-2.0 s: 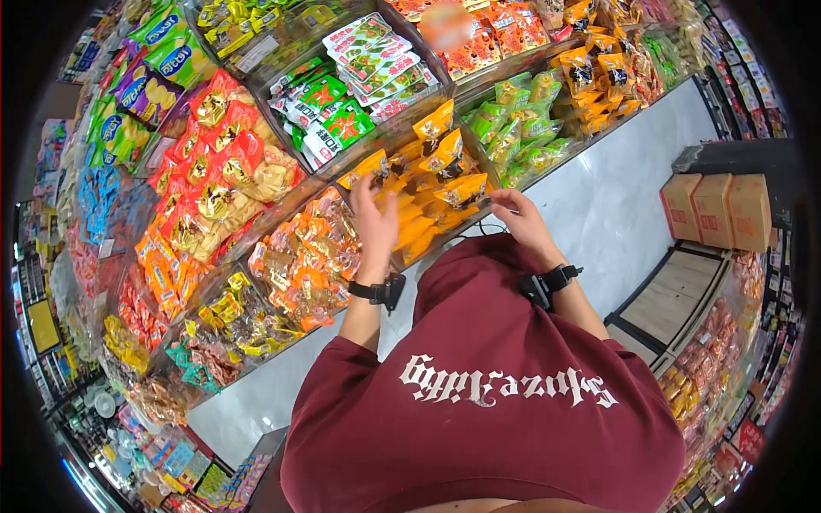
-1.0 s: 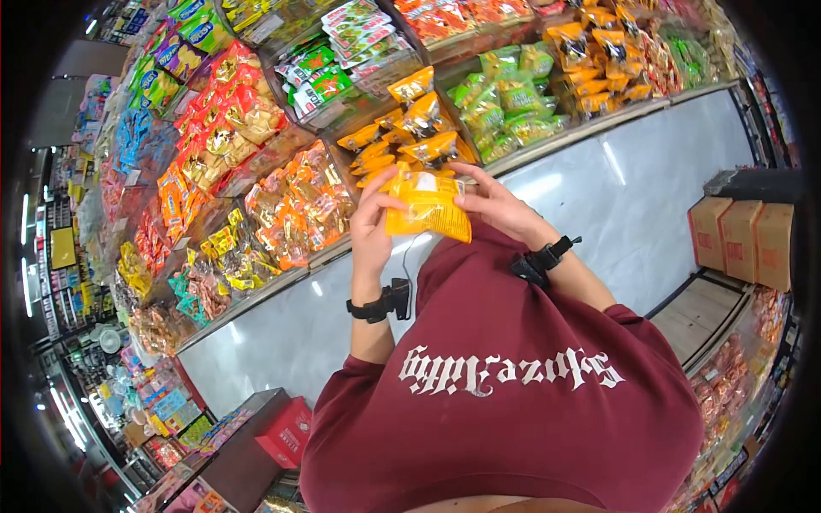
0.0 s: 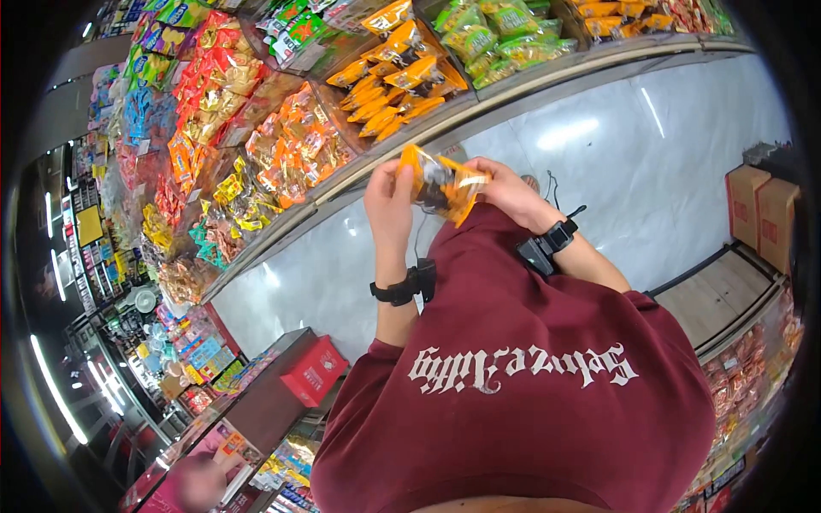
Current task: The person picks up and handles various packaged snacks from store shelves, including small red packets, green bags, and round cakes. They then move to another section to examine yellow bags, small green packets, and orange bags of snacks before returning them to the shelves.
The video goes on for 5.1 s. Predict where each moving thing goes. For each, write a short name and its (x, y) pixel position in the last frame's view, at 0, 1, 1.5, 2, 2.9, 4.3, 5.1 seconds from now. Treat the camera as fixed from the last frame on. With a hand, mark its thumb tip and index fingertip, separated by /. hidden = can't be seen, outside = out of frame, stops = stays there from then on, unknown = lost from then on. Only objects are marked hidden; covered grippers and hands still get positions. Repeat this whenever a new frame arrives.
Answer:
orange snack bag with dark print: (443, 183) (349, 62) (334, 67) stops
clear meat packet with yellow label: hidden hidden hidden hidden (269, 206) (247, 225) (244, 213)
left hand: (406, 168)/(408, 164) (329, 69)/(319, 51) (300, 150)/(292, 141) (314, 257)/(308, 245) (253, 263)/(251, 255) (253, 232)/(239, 218) (250, 230)/(251, 229)
right hand: (463, 175)/(453, 173) (432, 115)/(435, 113) (401, 152)/(400, 147) (383, 218)/(381, 214) (270, 212)/(269, 200) (248, 209)/(249, 212) (258, 214)/(259, 204)

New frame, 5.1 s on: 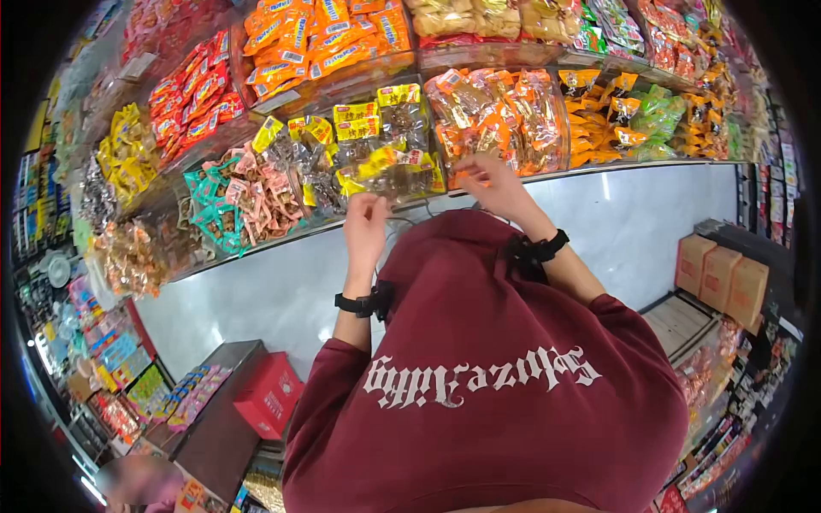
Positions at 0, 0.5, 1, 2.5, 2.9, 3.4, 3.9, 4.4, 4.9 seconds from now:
clear snack packet with orange ends: hidden (479, 99) (502, 86) (490, 139) (485, 149) (490, 139) (534, 161) (550, 153) (511, 97)
left hand: (380, 201)/(376, 199) (359, 207)/(354, 188) (403, 207)/(399, 192) (452, 186)/(458, 172) (471, 189)/(458, 161) (493, 173)/(476, 151) (550, 164)/(545, 158) (577, 166)/(559, 145) (483, 180)/(475, 162)
right hand: (461, 183)/(459, 169) (488, 112)/(493, 90) (525, 102)/(520, 104) (493, 151)/(513, 116) (482, 165)/(509, 140) (490, 155)/(509, 132) (567, 174)/(570, 147) (567, 140)/(550, 136) (517, 113)/(523, 83)

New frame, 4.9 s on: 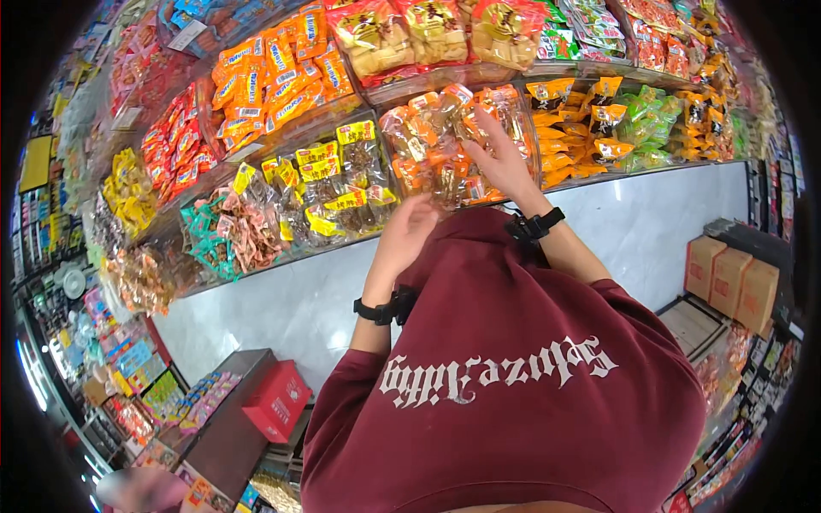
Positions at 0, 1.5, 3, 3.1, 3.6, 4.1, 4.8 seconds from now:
clear snack packet with orange ends: hidden (528, 197) (459, 177) stops
clear snack packet with orange ends: (416, 178) (416, 178) (416, 178) (416, 178) (416, 178) (453, 186) (499, 233)
left hand: (434, 216)/(429, 197) (554, 202)/(540, 175) (420, 232)/(423, 219) (426, 232)/(427, 212) (468, 222)/(438, 190) (481, 208)/(478, 208) (523, 242)/(525, 240)
right hand: (467, 143)/(475, 108) (542, 179)/(523, 180) (447, 203)/(459, 174) (442, 206)/(456, 174) (472, 225)/(459, 205) (548, 217)/(536, 208) (528, 248)/(514, 222)

